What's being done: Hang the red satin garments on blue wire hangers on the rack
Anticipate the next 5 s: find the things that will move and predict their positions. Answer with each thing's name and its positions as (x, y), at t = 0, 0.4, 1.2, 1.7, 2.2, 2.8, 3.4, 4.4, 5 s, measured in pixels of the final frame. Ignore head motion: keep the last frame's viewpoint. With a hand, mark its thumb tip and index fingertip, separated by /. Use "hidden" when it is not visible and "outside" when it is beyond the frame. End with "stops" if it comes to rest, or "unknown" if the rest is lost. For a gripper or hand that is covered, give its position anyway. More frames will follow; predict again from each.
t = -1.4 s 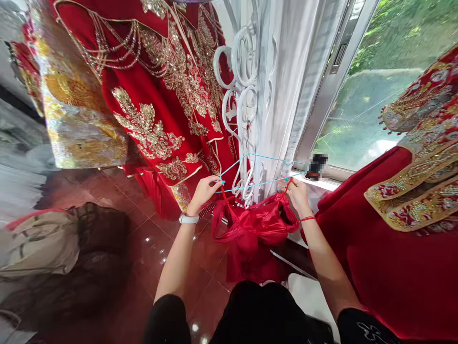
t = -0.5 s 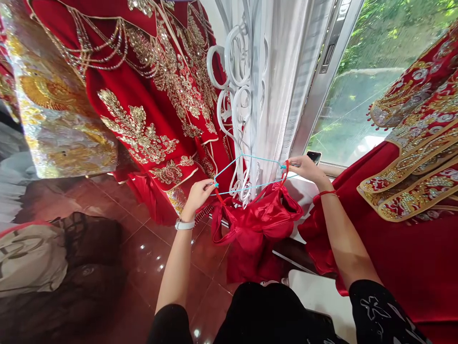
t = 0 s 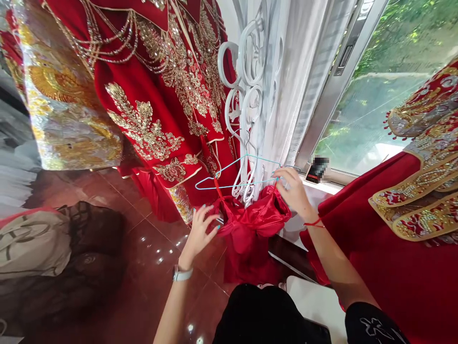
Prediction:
blue wire hanger: (245, 171) (247, 171) (248, 172) (250, 171) (252, 171) (251, 172) (257, 174) (246, 171) (249, 171)
left hand: (216, 224)/(218, 218) (204, 218)/(204, 218) (207, 185)/(191, 167) (216, 191)/(218, 181) (218, 185)/(217, 182) (218, 185)/(217, 182) (221, 185)/(220, 183) (209, 203)/(207, 196) (224, 185)/(221, 180)
right hand: (278, 180)/(270, 179) (228, 194)/(220, 185) (217, 190)/(215, 192) (221, 191)/(217, 194) (294, 215)/(294, 214) (310, 212)/(312, 209) (302, 172)/(300, 171) (214, 187)/(210, 181) (220, 189)/(213, 188)

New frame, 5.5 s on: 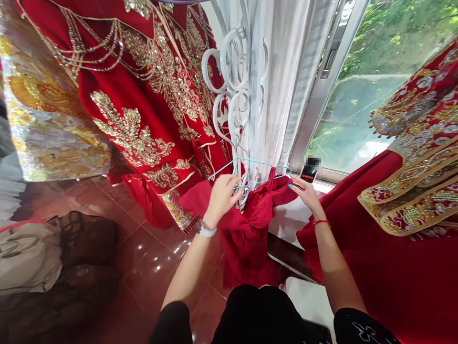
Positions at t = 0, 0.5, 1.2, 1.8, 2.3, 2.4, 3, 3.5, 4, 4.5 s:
red satin dress: (249, 227) (253, 229) (256, 228) (248, 233) (245, 238) (243, 236) (245, 236) (245, 235) (245, 240) (246, 244)
blue wire hanger: (245, 172) (247, 175) (246, 175) (240, 175) (238, 174) (238, 174) (239, 174) (238, 175) (232, 173) (239, 175)
left hand: (240, 188)/(242, 178) (274, 183)/(272, 179) unknown
right hand: (290, 185)/(290, 177) (304, 173)/(303, 175) (275, 168)/(273, 166) (276, 173)/(278, 163) (268, 173)/(267, 164) (269, 174)/(268, 165) (275, 174)/(270, 167) (285, 167)/(275, 160) (283, 184)/(278, 182) (292, 201)/(286, 204)

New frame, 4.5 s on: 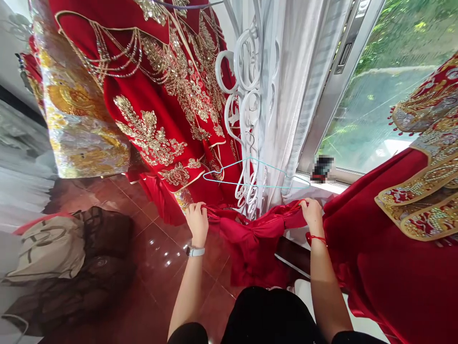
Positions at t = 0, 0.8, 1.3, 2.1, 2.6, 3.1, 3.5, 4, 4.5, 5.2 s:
red satin dress: (256, 243) (261, 246) (264, 235) (252, 240) (255, 244) (250, 241) (252, 242) (260, 235) (257, 238) (251, 239)
blue wire hanger: (250, 174) (250, 174) (248, 173) (236, 174) (240, 176) (248, 179) (246, 178) (253, 174) stops
left hand: (203, 208)/(206, 205) (198, 225)/(207, 222) (203, 224)/(211, 216) (215, 230)/(215, 232) (205, 220)/(210, 221) (198, 198)/(190, 199) (199, 189)/(184, 186) (219, 186)/(218, 179) (225, 241)/(229, 244) (202, 204)/(195, 197)
right hand: (304, 201)/(297, 205) (303, 198)/(303, 195) (300, 179)/(300, 175) (272, 186)/(270, 188) (276, 179)/(276, 186) (284, 173)/(282, 179) (285, 172)/(283, 178) (284, 169)/(281, 169) (222, 196)/(218, 190) (223, 197)/(223, 199)

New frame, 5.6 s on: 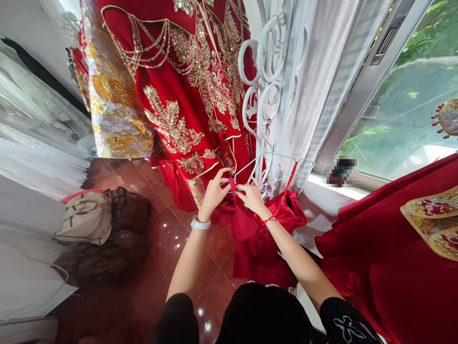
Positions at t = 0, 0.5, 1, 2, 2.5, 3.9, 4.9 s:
red satin dress: (260, 234) (264, 232) (263, 230) (269, 228) (269, 225) (263, 223) (270, 222)
left hand: (233, 183)/(232, 171) (234, 190)/(237, 180) (235, 180)/(237, 179) (234, 179)/(234, 178) (236, 179)/(236, 179) (239, 179)/(236, 178) (295, 183)/(294, 184)
right hand: (234, 190)/(232, 191) (240, 193)/(233, 192) (303, 210)/(308, 209) (332, 178)/(334, 172) (311, 171)/(311, 163) (246, 183)/(239, 180) (331, 177)/(328, 178)

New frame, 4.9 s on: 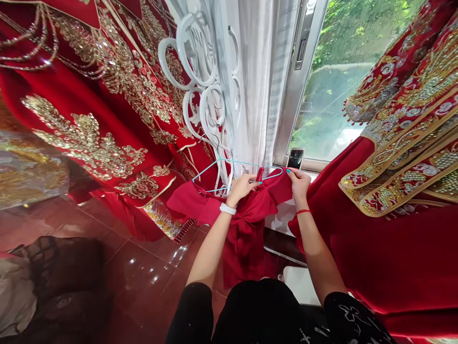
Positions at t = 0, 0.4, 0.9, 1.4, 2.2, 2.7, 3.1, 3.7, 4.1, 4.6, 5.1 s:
red satin dress: (245, 227) (244, 223) (245, 225) (246, 226) (232, 236) (234, 240) (231, 241) (232, 236) (235, 231) (242, 240) (246, 243)
blue wire hanger: (232, 177) (232, 175) (231, 176) (228, 176) (219, 178) (219, 180) (216, 182) (221, 178) (222, 177) (237, 171) (242, 167)
left hand: (260, 183)/(259, 184) (265, 182)/(267, 182) (264, 185)/(265, 186) (257, 182)/(261, 175) (196, 196)/(180, 188) (192, 199)/(186, 187) (190, 198)/(176, 185) (188, 194)/(183, 184) (181, 192)/(179, 187) (204, 198)/(204, 189) (207, 198)/(206, 186)
right hand: (288, 171)/(285, 171) (286, 161)/(285, 162) (286, 161)/(283, 163) (261, 172)/(259, 165) (265, 180)/(262, 173) (190, 193)/(190, 194) (237, 180)/(235, 173) (260, 170)/(258, 165) (270, 162)/(264, 157) (277, 190)/(271, 189) (284, 202)/(279, 203)

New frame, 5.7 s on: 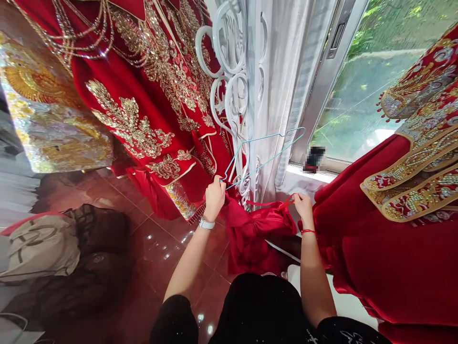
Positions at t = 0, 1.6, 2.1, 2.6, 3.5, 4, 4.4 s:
red satin dress: (254, 231) (254, 235) (255, 233) (257, 233) (266, 226) (250, 230) (246, 233)
blue wire hanger: (258, 157) (236, 165) (236, 165) (236, 165) (248, 165) (228, 164) (226, 165)
left hand: (220, 183)/(222, 180) (210, 238)/(211, 240) (225, 244)/(222, 240) (221, 239)/(219, 230) (205, 228)/(191, 226) (197, 235)/(178, 232) (196, 237)/(178, 229)
right hand: (294, 194)/(293, 201) (286, 186)/(284, 184) (288, 185)/(286, 181) (295, 185)/(293, 182) (305, 174)/(305, 169) (269, 172)/(268, 172) (263, 176)/(263, 179)

